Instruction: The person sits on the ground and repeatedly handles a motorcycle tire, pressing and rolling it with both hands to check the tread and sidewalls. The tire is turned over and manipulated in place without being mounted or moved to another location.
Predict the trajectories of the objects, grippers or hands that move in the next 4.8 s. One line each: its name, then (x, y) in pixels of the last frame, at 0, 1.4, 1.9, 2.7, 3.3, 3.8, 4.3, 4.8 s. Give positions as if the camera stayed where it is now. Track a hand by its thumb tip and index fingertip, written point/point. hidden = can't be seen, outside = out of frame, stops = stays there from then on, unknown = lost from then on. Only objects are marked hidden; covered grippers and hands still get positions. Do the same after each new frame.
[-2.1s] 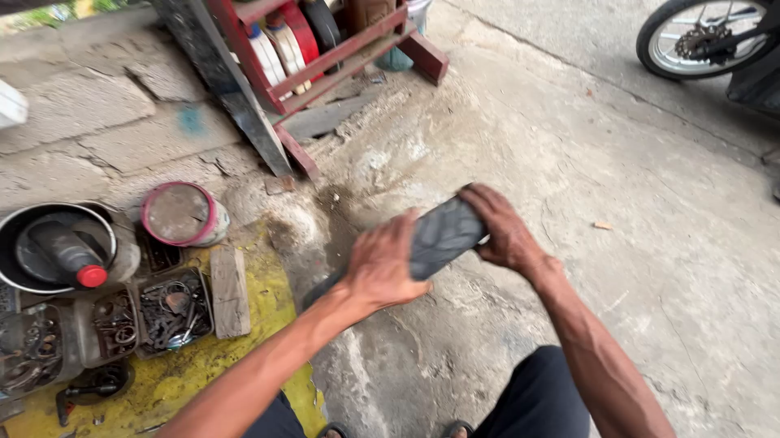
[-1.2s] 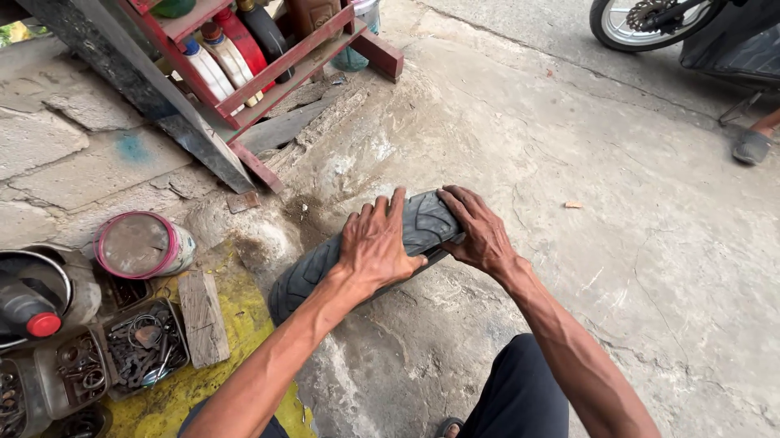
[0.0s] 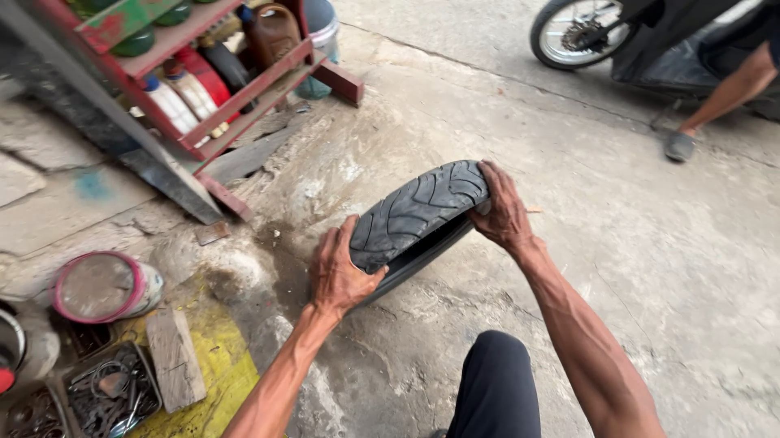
black motorcycle tire: (414, 225) (375, 247) (369, 247) (367, 244) (359, 239) stops
left hand: (384, 270)/(353, 216) (363, 279)/(338, 221) (359, 271)/(331, 217) (370, 265)/(336, 205) (368, 260)/(334, 204) (353, 257)/(322, 201) (355, 263)/(313, 212) (356, 266)/(314, 208)
right hand: (469, 211)/(482, 165) (425, 239)/(433, 207) (410, 240)/(426, 192) (419, 237)/(425, 192) (413, 235)/(419, 193) (397, 233)/(414, 192) (434, 174)/(416, 179) (440, 174)/(422, 178)

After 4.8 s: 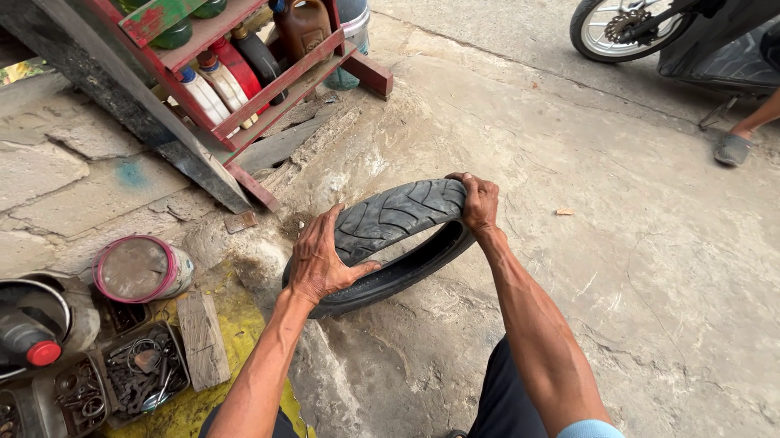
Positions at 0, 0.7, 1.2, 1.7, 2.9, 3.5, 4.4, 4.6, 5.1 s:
black motorcycle tire: (385, 237) (410, 231) (414, 226) (401, 225) (393, 241) (379, 245) (363, 243) (360, 246) (354, 245)
left hand: (378, 264)/(339, 204) (392, 257)/(354, 227) (396, 243)/(361, 218) (376, 247)/(338, 209) (364, 243)/(339, 214) (404, 218)/(373, 209) (385, 253)/(357, 202) (373, 252)/(348, 216) (356, 249)/(332, 221)
right hand: (468, 174)/(449, 177) (504, 175)/(481, 177) (509, 172)/(486, 173) (495, 175)/(473, 172) (482, 194)/(467, 188) (443, 216)/(439, 194) (430, 191)/(421, 189) (426, 195)/(416, 197) (407, 191)/(399, 198)

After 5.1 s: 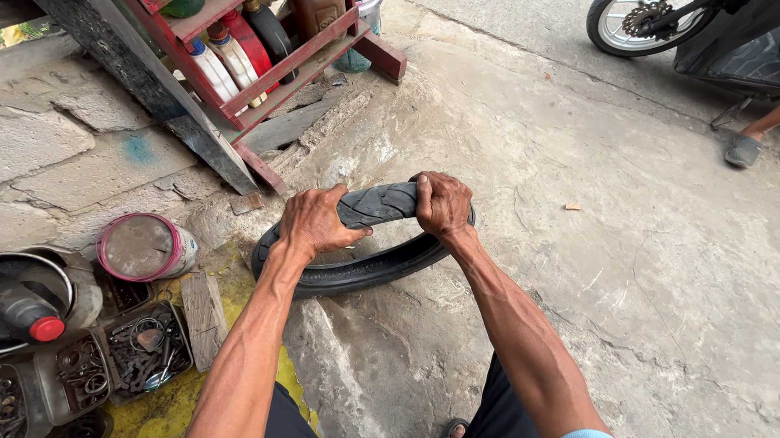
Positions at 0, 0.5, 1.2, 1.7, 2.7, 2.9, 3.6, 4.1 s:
black motorcycle tire: (366, 231) (360, 230) (360, 224) (352, 241) (329, 257) (332, 259) (335, 237) (341, 235)
left hand: (368, 235)/(344, 206) (366, 235)/(337, 205) (370, 232)/(335, 182) (319, 266)/(285, 213) (273, 289)/(244, 237) (273, 293)/(246, 238) (292, 268)/(251, 220) (322, 261)/(279, 215)
right hand: (422, 178)/(413, 185) (416, 176)/(406, 176) (412, 170)/(405, 164) (437, 196)/(415, 201) (410, 253)/(398, 227) (412, 258)/(402, 233) (416, 209)/(405, 188) (442, 201)/(449, 189)

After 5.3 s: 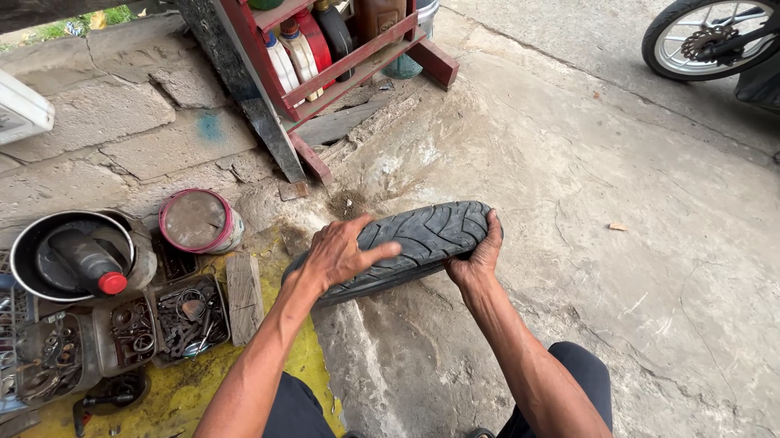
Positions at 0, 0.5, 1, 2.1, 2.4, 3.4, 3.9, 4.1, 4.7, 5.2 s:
black motorcycle tire: (392, 249) (397, 239) (414, 237) stops
left hand: (394, 244)/(375, 224) (400, 209)/(388, 197) (446, 199)/(425, 202) (449, 204)/(429, 205) (443, 193)/(426, 198) (443, 189)/(427, 198) (446, 190)/(430, 199) (448, 192)/(431, 199) (463, 196)/(443, 200) (473, 206)/(445, 198)
right hand: (494, 209)/(465, 208) (501, 203)/(456, 233) (506, 273)/(518, 274) (476, 220)/(474, 206) (469, 225)/(462, 204) (459, 230)/(461, 197) (466, 229)/(461, 203) (466, 230)/(463, 204) (510, 172)/(517, 161) (506, 172)/(497, 176)

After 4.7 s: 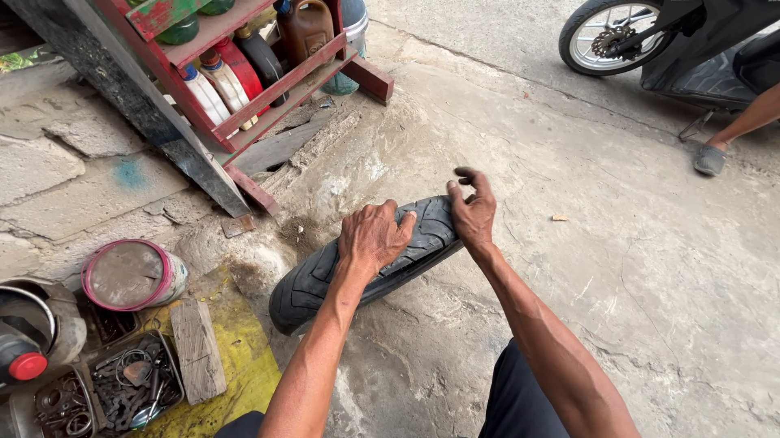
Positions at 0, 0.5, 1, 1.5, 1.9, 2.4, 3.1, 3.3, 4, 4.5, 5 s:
black motorcycle tire: (369, 262) (370, 259) (369, 257) (369, 257) (367, 257) (364, 259) (359, 248) (365, 250) (374, 312) (358, 305) (349, 316)
left hand: (411, 215)/(393, 219) (422, 223)/(395, 217) (418, 216)/(393, 216) (411, 219)/(389, 213) (409, 220)/(387, 209) (398, 206)/(382, 210) (261, 223)/(244, 217) (246, 238)/(252, 235) (250, 320)/(266, 322) (240, 292)/(237, 273) (385, 266)/(340, 209)
right hand: (454, 184)/(458, 172) (450, 184)/(442, 188) (449, 184)/(441, 191) (447, 184)/(439, 190) (444, 183)/(437, 190) (436, 181)/(428, 192) (411, 269)/(419, 209) (432, 278)/(442, 224) (429, 327)/(448, 273) (450, 260)/(448, 255) (383, 289)/(377, 297)

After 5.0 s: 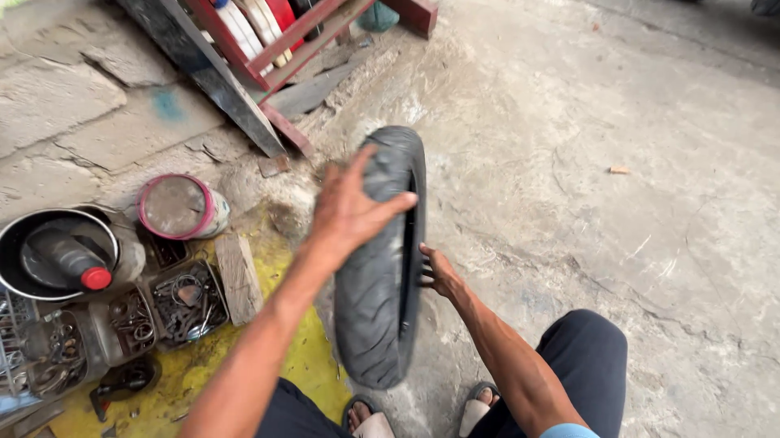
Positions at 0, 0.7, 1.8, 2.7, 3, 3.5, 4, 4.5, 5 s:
black motorcycle tire: (378, 258) (390, 224) (436, 204) (446, 212) (448, 214) (446, 220) stops
left hand: (413, 205)/(369, 144) (411, 135)/(364, 109) (491, 204)/(437, 152) (517, 200)/(461, 151) (517, 199)/(462, 153) (511, 210)/(458, 162) stops
right hand: (415, 235)/(409, 244) (390, 331)/(424, 267) (427, 276)/(429, 251) (425, 238)/(426, 210) (424, 240)/(425, 212) (420, 247)/(422, 220) (411, 254)/(412, 227) (400, 256)/(401, 228) (397, 257)/(399, 229)

